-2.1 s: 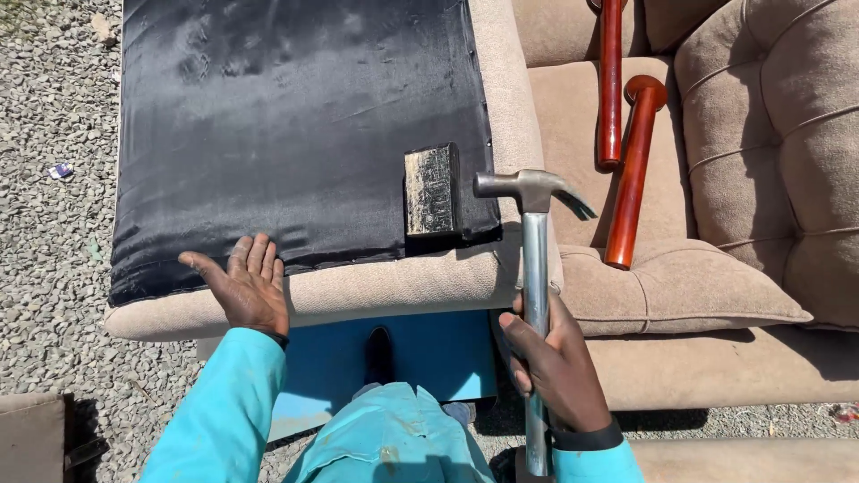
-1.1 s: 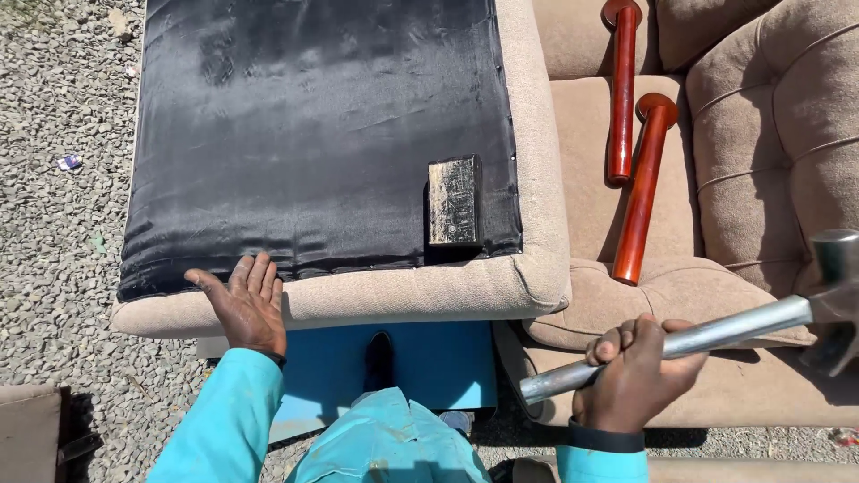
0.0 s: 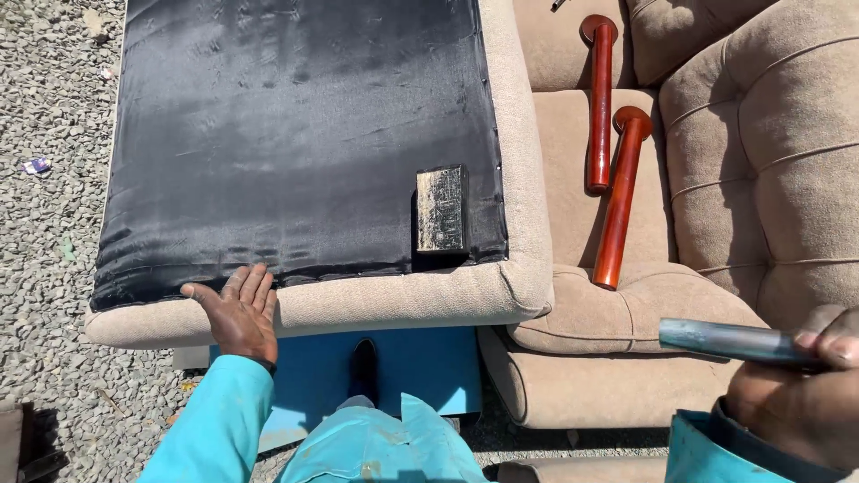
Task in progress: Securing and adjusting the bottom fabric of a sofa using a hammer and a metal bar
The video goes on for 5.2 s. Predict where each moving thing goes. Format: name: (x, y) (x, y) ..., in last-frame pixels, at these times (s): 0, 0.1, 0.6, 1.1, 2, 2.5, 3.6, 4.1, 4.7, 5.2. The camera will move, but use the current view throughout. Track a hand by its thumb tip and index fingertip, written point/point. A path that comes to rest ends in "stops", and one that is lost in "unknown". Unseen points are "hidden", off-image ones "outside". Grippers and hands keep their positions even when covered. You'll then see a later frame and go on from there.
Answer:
claw hammer with metal pipe handle: (799, 349) (575, 303) (626, 301) (621, 175) (381, 190) (346, 218) (574, 415) (468, 449) outside outside
worn black wooden block (sofa foot): (442, 211) (442, 211) (442, 211) (442, 211) (442, 211) (442, 211) (439, 210) (386, 290) outside outside
left hand: (183, 295)/(245, 269) (180, 298)/(242, 272) (429, 321)/(456, 247) (498, 243)/(549, 276) (461, 252)/(421, 206) (479, 263)/(433, 240) (467, 246)/(419, 206) (369, 319)/(399, 284) outside/(382, 427) outside
right hand: (841, 340)/(831, 358) (567, 311)/(580, 327) (649, 368)/(637, 323) unknown

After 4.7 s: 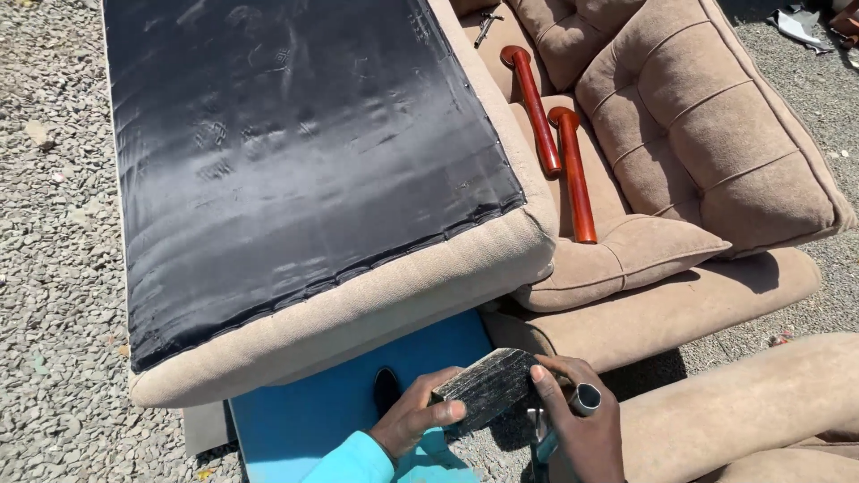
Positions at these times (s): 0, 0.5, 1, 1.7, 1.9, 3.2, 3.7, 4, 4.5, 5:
claw hammer with metal pipe handle: (560, 429) outside outside outside outside outside outside outside outside outside
worn black wooden block (sofa foot): (483, 389) outside outside outside outside outside outside outside outside outside
left hand: (458, 405)/(462, 367) outside outside outside outside outside outside outside outside outside
right hand: (537, 372)/(533, 364) outside outside outside outside outside outside outside outside outside

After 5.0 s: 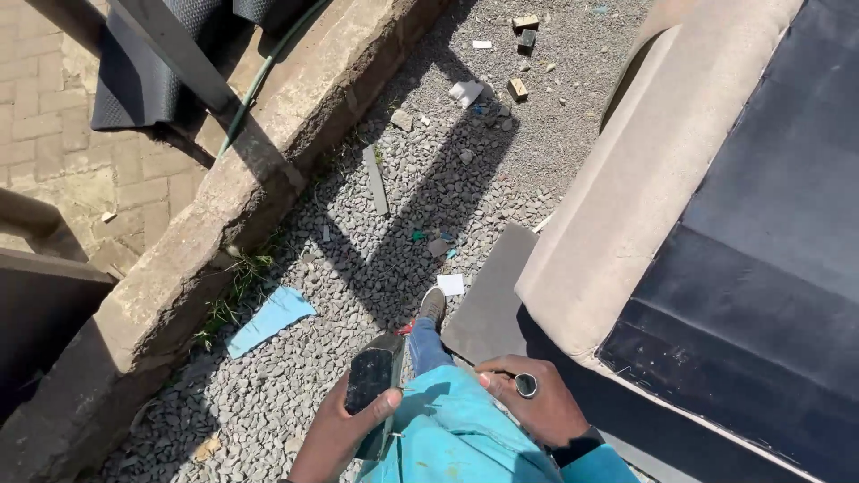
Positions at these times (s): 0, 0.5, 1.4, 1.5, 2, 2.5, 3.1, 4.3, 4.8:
claw hammer with metal pipe handle: (519, 384) (520, 196) (409, 142) (413, 141) (520, 50) (554, 18) outside outside outside
worn black wooden block (sofa foot): (374, 386) (359, 156) outside outside outside outside outside hidden hidden
left hand: (392, 382)/(344, 365) (374, 139)/(340, 155) outside/(362, 1) outside outside outside outside/(523, 2) outside outside
right hand: (479, 376)/(471, 373) (487, 179)/(480, 187) (419, 116)/(416, 133) (419, 116)/(419, 130) (518, 25)/(515, 37) (572, 10)/(571, 23) outside outside (542, 52)/(544, 74)

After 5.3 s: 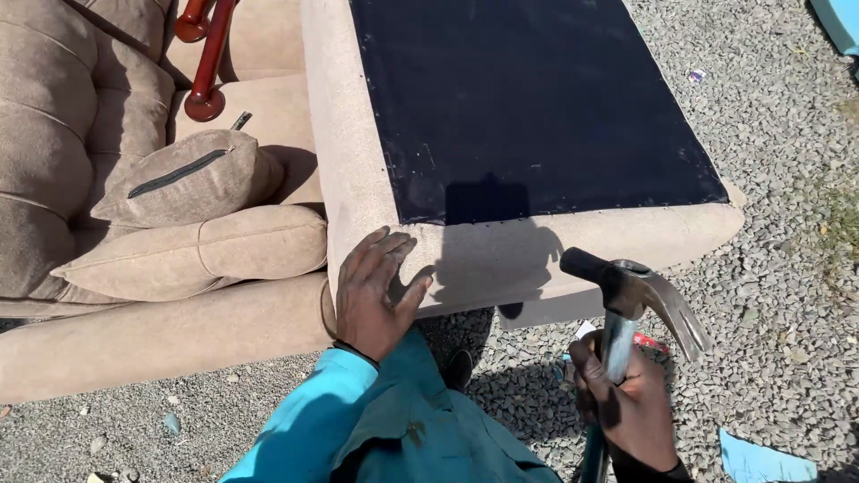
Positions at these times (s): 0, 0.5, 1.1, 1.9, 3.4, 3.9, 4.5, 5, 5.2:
claw hammer with metal pipe handle: (613, 365) (525, 268) (501, 266) (472, 243) (468, 141) (458, 259) (512, 305) (545, 251) (625, 181)
left hand: (427, 277)/(414, 244) (453, 279)/(453, 231) (456, 256)/(457, 221) (378, 162)/(394, 159) (369, 148)/(377, 150) (386, 156)/(388, 157) (506, 285)/(524, 223) (480, 292)/(486, 233) (480, 288)/(484, 236)
right hand: (580, 358)/(574, 361) (524, 266)/(513, 282) (483, 262)/(494, 273) (461, 228)/(463, 252) (458, 130)/(452, 173) (437, 257)/(451, 283) (483, 305)/(492, 310) (525, 249)/(547, 277) (620, 188)/(584, 215)

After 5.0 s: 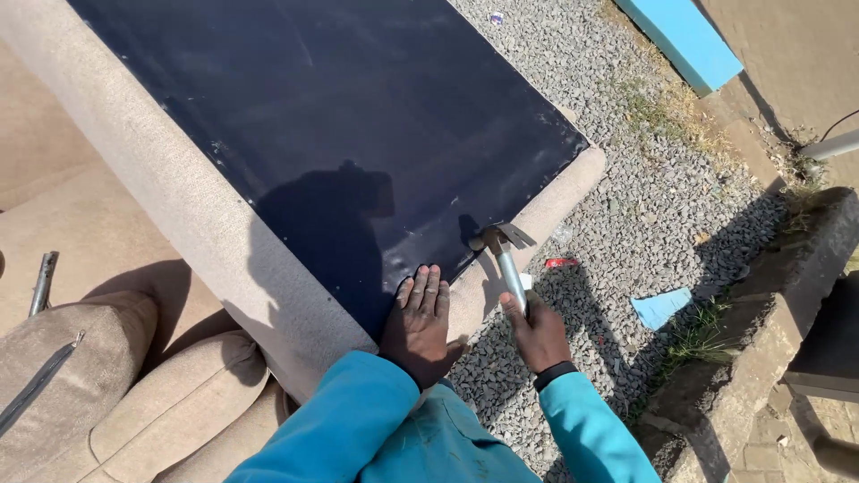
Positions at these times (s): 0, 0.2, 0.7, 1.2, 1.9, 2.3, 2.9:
claw hammer with metal pipe handle: (511, 282) (592, 229) (540, 265) (485, 282) (567, 300) (582, 271) (522, 258)
left hand: (469, 343)/(446, 285) (468, 340)/(446, 289) (467, 344)/(448, 286) (461, 349)/(440, 282) (490, 301)/(479, 239) (498, 282)/(481, 245) (490, 282)/(468, 253)
right hand: (500, 294)/(518, 299) (593, 239)/(566, 268) (528, 269)/(529, 307) (476, 300)/(486, 318) (559, 313)/(551, 321) (576, 286)/(574, 303) (520, 273)/(527, 287)

